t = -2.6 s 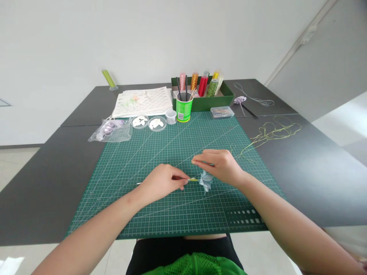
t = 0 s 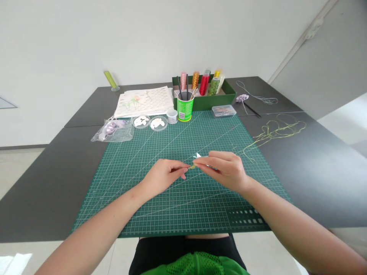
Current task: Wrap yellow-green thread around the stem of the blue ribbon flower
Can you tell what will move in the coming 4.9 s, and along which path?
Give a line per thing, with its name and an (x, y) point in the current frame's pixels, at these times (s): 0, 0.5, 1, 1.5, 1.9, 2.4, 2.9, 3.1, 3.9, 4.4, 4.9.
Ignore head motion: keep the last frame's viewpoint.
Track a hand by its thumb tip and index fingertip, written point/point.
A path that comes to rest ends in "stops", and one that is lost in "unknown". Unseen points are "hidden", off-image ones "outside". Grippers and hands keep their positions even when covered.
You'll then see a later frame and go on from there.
blue ribbon flower with stem: (196, 160) (207, 178) (211, 179) (204, 161) (184, 137) (188, 146) (194, 168) (203, 175) (202, 176) (206, 180) (210, 182)
left hand: (188, 168)/(193, 172) (189, 178)/(196, 179) (191, 179)/(197, 183) (186, 167)/(191, 165) (177, 150)/(178, 145) (178, 155)/(181, 152) (185, 170)/(190, 172) (186, 174)/(194, 175) (187, 175)/(192, 181) (188, 179)/(194, 181) (190, 181)/(195, 182)
right hand: (199, 164)/(195, 165) (197, 158)/(195, 159) (194, 157)/(195, 158) (195, 159)/(198, 164) (194, 162)/(191, 165) (196, 166)/(192, 167) (198, 163)/(196, 164) (198, 162)/(196, 164) (198, 165)/(196, 166) (198, 165)/(197, 165) (197, 157)/(196, 159)

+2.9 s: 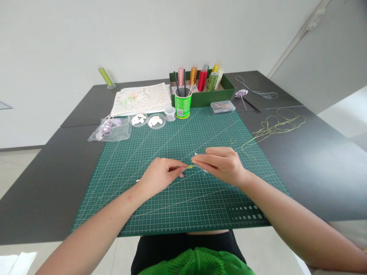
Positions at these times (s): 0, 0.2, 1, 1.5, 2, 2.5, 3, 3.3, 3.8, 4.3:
blue ribbon flower with stem: (193, 166) (202, 173) (201, 174) (205, 177) (209, 179) (210, 179) (191, 144) (183, 136) (189, 146) (198, 171)
left hand: (183, 168)/(189, 169) (184, 172)/(193, 173) (186, 173)/(191, 179) (186, 177)/(193, 179) (188, 179)/(194, 179) (189, 176)/(192, 177) (180, 154)/(181, 154) (174, 149)/(176, 145) (179, 155)/(182, 153) (188, 173)/(195, 173)
right hand: (197, 160)/(194, 162) (196, 160)/(194, 162) (196, 163)/(194, 164) (196, 162)/(195, 163) (196, 155)/(194, 156) (194, 154)/(193, 158) (194, 153)/(204, 163) (194, 160)/(190, 161) (196, 167)/(194, 168) (200, 161)/(201, 167)

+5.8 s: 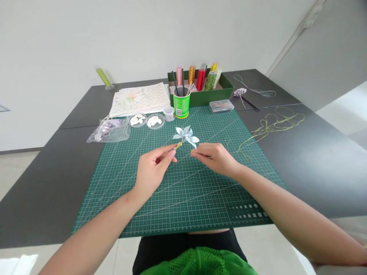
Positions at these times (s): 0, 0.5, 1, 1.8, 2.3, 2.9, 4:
blue ribbon flower with stem: (185, 137) (179, 136) (190, 148) (208, 172) (210, 176) (211, 175) (199, 154)
left hand: (175, 151)/(178, 146) (173, 148)/(175, 145) (179, 157)/(182, 161) (190, 172)/(192, 170) (192, 174)/(194, 173) (193, 176)/(195, 177) (186, 165)/(187, 175)
right hand: (193, 154)/(192, 159) (193, 161)/(189, 161) (194, 165)/(194, 167) (197, 153)/(196, 156) (195, 154)/(195, 158) (195, 156)/(196, 160) (198, 176)/(196, 177)

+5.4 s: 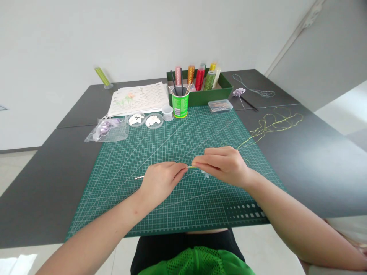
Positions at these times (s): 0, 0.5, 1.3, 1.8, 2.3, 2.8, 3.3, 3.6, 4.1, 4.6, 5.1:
blue ribbon flower with stem: (204, 173) (209, 178) (180, 138) (180, 137) (182, 139) (185, 141) (180, 138) (180, 138) (193, 156) (205, 179) (209, 180)
left hand: (186, 169)/(186, 169) (189, 176)/(189, 175) (172, 152)/(173, 151) (174, 151)/(179, 148) (178, 154)/(183, 148) (179, 157)/(183, 152) (175, 152)/(176, 153) (176, 152)/(176, 151) (184, 164)/(185, 168) (193, 184)/(194, 190) (196, 185)/(196, 190)
right hand: (197, 164)/(194, 165) (196, 154)/(194, 158) (191, 156)/(191, 163) (189, 158)/(182, 149) (179, 155)/(174, 151) (181, 153)/(182, 154) (183, 156)/(182, 159) (186, 160)/(186, 164) (204, 157)/(199, 157) (194, 153)/(188, 150) (190, 148)/(184, 146)

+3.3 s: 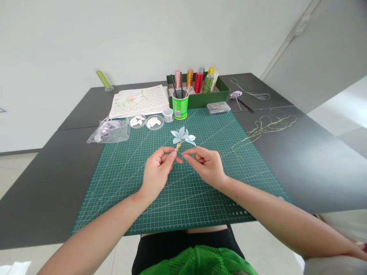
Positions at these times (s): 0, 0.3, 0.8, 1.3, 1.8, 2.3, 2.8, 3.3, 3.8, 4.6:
blue ribbon flower with stem: (182, 138) (182, 138) (194, 155) (205, 177) (209, 178) (208, 171) (187, 143) (161, 122) (162, 122) (176, 134)
yellow-green thread: (261, 128) (260, 128) (260, 127) (262, 128) (261, 128) (261, 128) (261, 128) (269, 125) (257, 129) (264, 129)
left hand: (177, 151)/(178, 153) (178, 151)/(178, 151) (185, 163)/(186, 167) (194, 182)/(195, 188) (197, 183)/(197, 187) (192, 175)/(194, 180) (177, 153)/(180, 150) (160, 137)/(162, 134) (161, 137)/(163, 135) (172, 146)/(174, 144)
right hand: (185, 155)/(183, 158) (187, 158)/(187, 163) (205, 155)/(200, 156) (195, 152)/(189, 149) (191, 148)/(185, 146) (191, 147)/(187, 147) (191, 149)/(191, 152) (223, 127)/(226, 133) (264, 115)/(266, 113) (186, 156)/(180, 155)

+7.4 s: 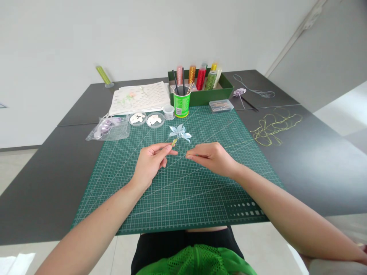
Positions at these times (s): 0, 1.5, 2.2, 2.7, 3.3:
blue ribbon flower with stem: (179, 135) (207, 178) (190, 143) (181, 135) (190, 149)
left hand: (173, 145)/(175, 146) (189, 176)/(192, 181) (179, 152)/(180, 149) (175, 146)/(175, 147) (181, 157)/(180, 159)

